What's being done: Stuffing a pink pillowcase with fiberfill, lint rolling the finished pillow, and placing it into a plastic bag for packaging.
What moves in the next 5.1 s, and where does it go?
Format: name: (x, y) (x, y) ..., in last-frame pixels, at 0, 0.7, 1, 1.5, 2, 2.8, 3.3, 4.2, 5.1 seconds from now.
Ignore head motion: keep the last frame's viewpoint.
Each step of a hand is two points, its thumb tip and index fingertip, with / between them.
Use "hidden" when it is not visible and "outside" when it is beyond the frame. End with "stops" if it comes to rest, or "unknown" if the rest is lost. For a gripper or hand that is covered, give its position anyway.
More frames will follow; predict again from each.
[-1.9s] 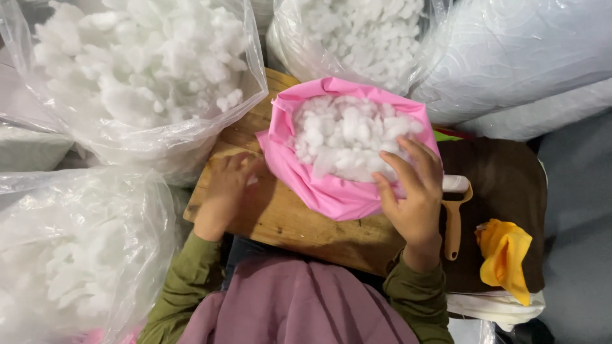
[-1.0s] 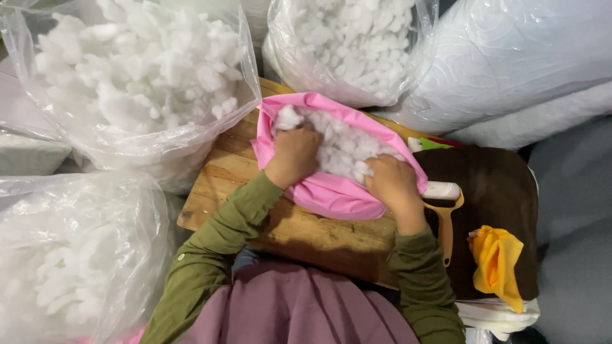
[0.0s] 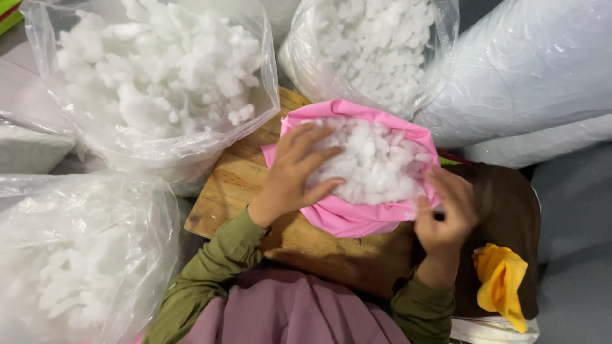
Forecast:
pink pillowcase: (356, 167) (371, 158) (368, 164) (357, 164) (357, 164) (357, 164) (357, 164) (380, 176) (373, 172)
large clump of white fiberfill: hidden hidden hidden hidden (166, 56) (167, 32) (319, 115) (393, 159) (382, 159)
left hand: (347, 184)/(344, 148) (290, 116)/(293, 80) (285, 124)/(297, 102) (102, 104)/(63, 76) (103, 119)/(77, 93) (150, 123)/(98, 91) (311, 221)/(305, 118) (356, 162)/(370, 141) (352, 157)/(350, 151)
right hand: (414, 193)/(425, 175) (465, 183)/(472, 161) (459, 181)/(457, 163) (333, 191)/(338, 175) (164, 129)/(139, 105) (205, 70)/(205, 41) (325, 138)/(353, 114) (411, 178)/(416, 142) (418, 183)/(404, 157)

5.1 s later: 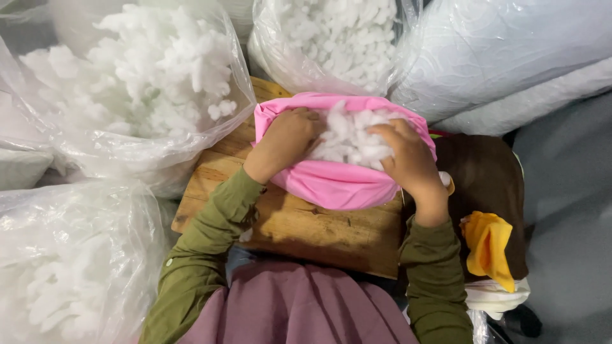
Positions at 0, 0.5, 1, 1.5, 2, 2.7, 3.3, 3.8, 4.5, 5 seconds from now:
pink pillowcase: (344, 151) (343, 148) (351, 154) (358, 146) (356, 140) (354, 141) (351, 151) (357, 142) (366, 140) (370, 145)
large clump of white fiberfill: (349, 137) (330, 139) (369, 153) (390, 121) (391, 92) (368, 97) (362, 118) (378, 102) (401, 106) (401, 106)
small tuft of white fiberfill: (246, 234) (246, 234) (271, 222) hidden hidden hidden hidden hidden hidden hidden
left hand: (320, 139)/(318, 133) (270, 205)/(265, 183) (271, 229)/(277, 224) (350, 146)/(367, 128) (383, 160)/(395, 121) (341, 149)/(360, 128) (336, 155)/(354, 133) (337, 154)/(353, 120) (318, 110)/(297, 66) (305, 105)/(316, 71)
right hand: (386, 156)/(370, 132) (357, 162)/(355, 156) (374, 157)/(377, 157) (366, 162)/(371, 156) (392, 156)/(392, 145) (351, 145)/(354, 137) (356, 151)/(353, 153) (377, 151)/(370, 134) (469, 133)/(475, 117) (455, 139)/(463, 103)

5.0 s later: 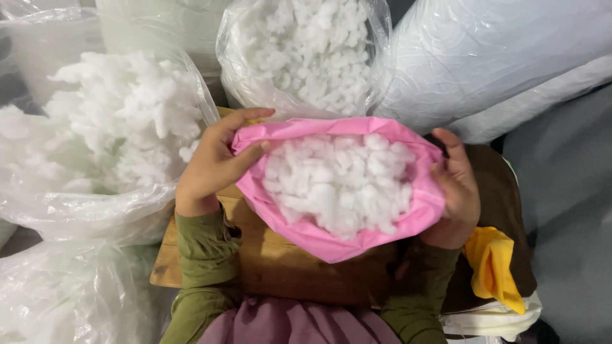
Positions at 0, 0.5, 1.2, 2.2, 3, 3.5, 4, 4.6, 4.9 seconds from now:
pink pillowcase: (337, 186) (359, 182) (336, 183) (354, 248) (345, 252) (362, 287) (351, 297) (363, 294) (362, 296)
left hand: (263, 151)/(271, 114) (236, 135)/(246, 109) (158, 78)/(166, 71) (226, 282)/(218, 276) (249, 249)/(242, 234) (336, 302)/(332, 289) (320, 322)/(325, 313) outside outside/(273, 336)
right hand: (429, 171)/(435, 130) (494, 200)/(516, 138) (563, 138)/(562, 108) (478, 263)/(476, 263) (448, 285)/(442, 280) (320, 313)/(338, 311) (346, 310)/(330, 322) (364, 325)/(347, 338) (433, 305)/(428, 312)

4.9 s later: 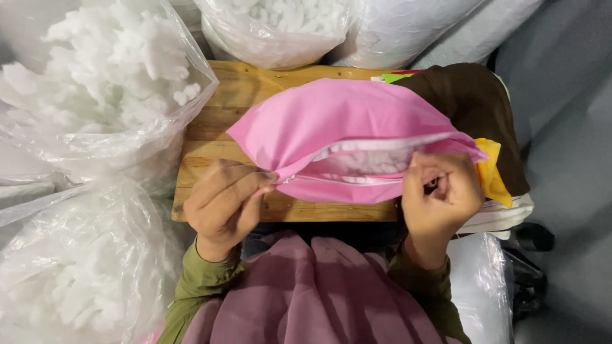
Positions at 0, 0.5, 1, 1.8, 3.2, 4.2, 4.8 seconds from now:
pink pillowcase: (349, 139) (343, 152) (339, 156) (348, 152) (340, 134) (338, 121) (341, 122)
left hand: (270, 185)/(274, 176) (318, 189)/(320, 184) (322, 185)/(325, 182) (332, 199)/(337, 203) (338, 162)/(331, 138) (317, 180)/(325, 165) (326, 188)/(332, 188)
right hand: (419, 157)/(414, 162) (321, 188)/(336, 189) (338, 174)/(329, 180) (348, 217)/(370, 234) (358, 123)/(359, 123) (321, 174)/(320, 177) (332, 187)/(335, 187)

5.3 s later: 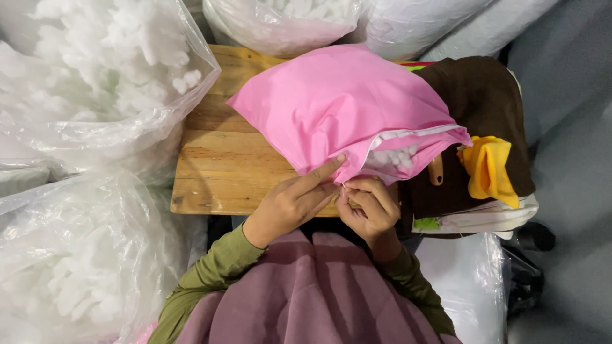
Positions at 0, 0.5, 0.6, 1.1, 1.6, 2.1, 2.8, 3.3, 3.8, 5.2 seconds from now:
pink pillowcase: (346, 115) (345, 118) (343, 118) (354, 132) (342, 146) (326, 149) (330, 142) (329, 138) (330, 138) (309, 142)
left hand: (331, 187)/(332, 187) (337, 185)/(338, 184) (342, 186)/(343, 184) (269, 172)/(271, 163) (233, 191)/(231, 181) (400, 204)/(407, 198) (395, 196)/(394, 196) (405, 204)/(397, 206) (394, 191)/(403, 186) (370, 213)/(399, 196)
right hand: (344, 183)/(343, 194) (350, 191)/(355, 217) (354, 193)/(359, 221) (445, 173)/(450, 195) (455, 206)/(473, 233) (403, 215)/(424, 227) (400, 201)/(398, 200) (395, 219)/(406, 214) (408, 188)/(409, 198) (401, 190)/(400, 188)

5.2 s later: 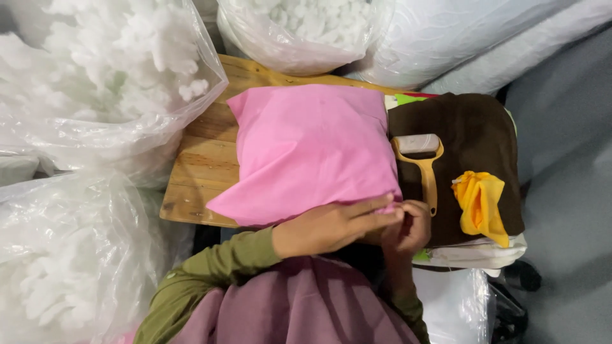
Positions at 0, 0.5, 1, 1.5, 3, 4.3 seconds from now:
pink pillowcase: (314, 153) (316, 164) (311, 166) (313, 164) (308, 140) (307, 146)
left hand: (367, 229)/(398, 216) (329, 164)/(330, 129) (320, 160)/(310, 122) (264, 122)/(247, 98) (300, 149)/(301, 108) (261, 116)/(246, 95)
right hand: (399, 210)/(397, 207) (336, 163)/(338, 135) (337, 167)/(344, 138) (353, 166)/(363, 143) (374, 165)/(390, 129) (370, 134)/(385, 115)

